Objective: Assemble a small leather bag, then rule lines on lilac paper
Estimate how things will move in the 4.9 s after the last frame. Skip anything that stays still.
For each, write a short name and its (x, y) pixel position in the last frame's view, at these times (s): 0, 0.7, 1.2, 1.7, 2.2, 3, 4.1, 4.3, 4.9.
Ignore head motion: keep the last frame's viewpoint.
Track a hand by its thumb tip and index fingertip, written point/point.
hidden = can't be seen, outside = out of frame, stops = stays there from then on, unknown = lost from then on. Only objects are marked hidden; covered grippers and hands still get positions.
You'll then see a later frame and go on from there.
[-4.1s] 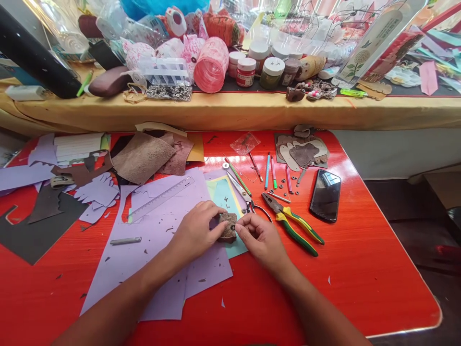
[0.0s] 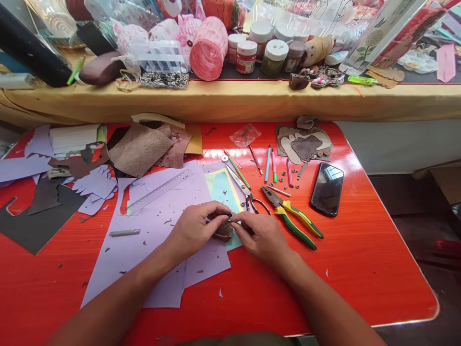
left hand: (225, 215)/(231, 215) (228, 219)/(235, 218) (229, 219)/(234, 218) (234, 221)/(235, 218) stops
right hand: (234, 224)/(230, 226) (236, 222)/(234, 224) (234, 223)/(235, 226) (233, 222)/(236, 226) (232, 222)/(237, 227) (230, 222)/(238, 227) stops

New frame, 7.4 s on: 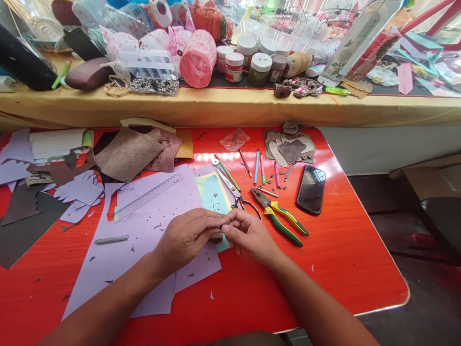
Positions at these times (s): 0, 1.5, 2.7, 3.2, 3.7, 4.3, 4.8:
small metal snap part: hidden hidden (255, 192) (213, 221) (211, 225) (216, 224) (225, 214)
left hand: (219, 227)/(230, 223) (233, 181)/(235, 183) (212, 221)/(216, 222) (214, 217)/(212, 227) (213, 226)/(212, 229) (217, 225)/(214, 229) (215, 218)/(215, 215)
right hand: (221, 226)/(224, 228) (292, 183)/(289, 184) (259, 193)/(259, 195) (217, 222)/(213, 224) (212, 227)/(213, 224) (215, 227)/(219, 229) (228, 215)/(229, 218)

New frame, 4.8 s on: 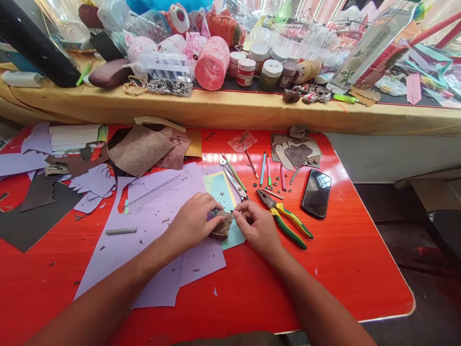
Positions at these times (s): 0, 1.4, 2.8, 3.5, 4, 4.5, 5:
small brown leather bag piece: (221, 225) (221, 235) (223, 238) stops
left hand: (221, 216)/(221, 213) (221, 219)/(225, 220) (225, 220)/(223, 227) (225, 224)/(224, 227) (226, 225)/(226, 226) (224, 226)/(225, 227) (224, 228)/(223, 228)
right hand: (235, 213)/(236, 217) (229, 219)/(229, 222) (227, 223)/(229, 226) (228, 223)/(232, 227) stops

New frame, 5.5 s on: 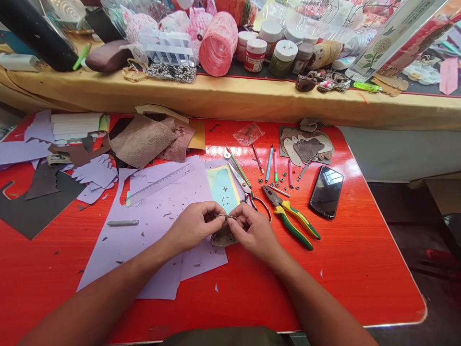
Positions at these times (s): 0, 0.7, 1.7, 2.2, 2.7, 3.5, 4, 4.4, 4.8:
small brown leather bag piece: (223, 234) (225, 234) (222, 230) (221, 227) (221, 227) (222, 226) (222, 226) (224, 225) (226, 224)
small metal snap part: hidden hidden hidden hidden hidden (259, 216) (236, 229) (223, 231) hidden
left hand: (224, 221)/(224, 223) (226, 219)/(226, 225) (220, 217)/(221, 221) (217, 211)/(220, 204) (212, 212)/(214, 208) (210, 227)/(217, 225) (214, 240)/(220, 236) (215, 238)/(217, 241) (215, 235)/(216, 236)
right hand: (229, 222)/(232, 224) (231, 223)/(234, 224) (240, 215)/(236, 214) (303, 192)/(302, 191) (301, 190)/(299, 188) (263, 215)/(265, 221) (238, 230)/(238, 235) (228, 233)/(225, 236) (224, 233)/(222, 240)

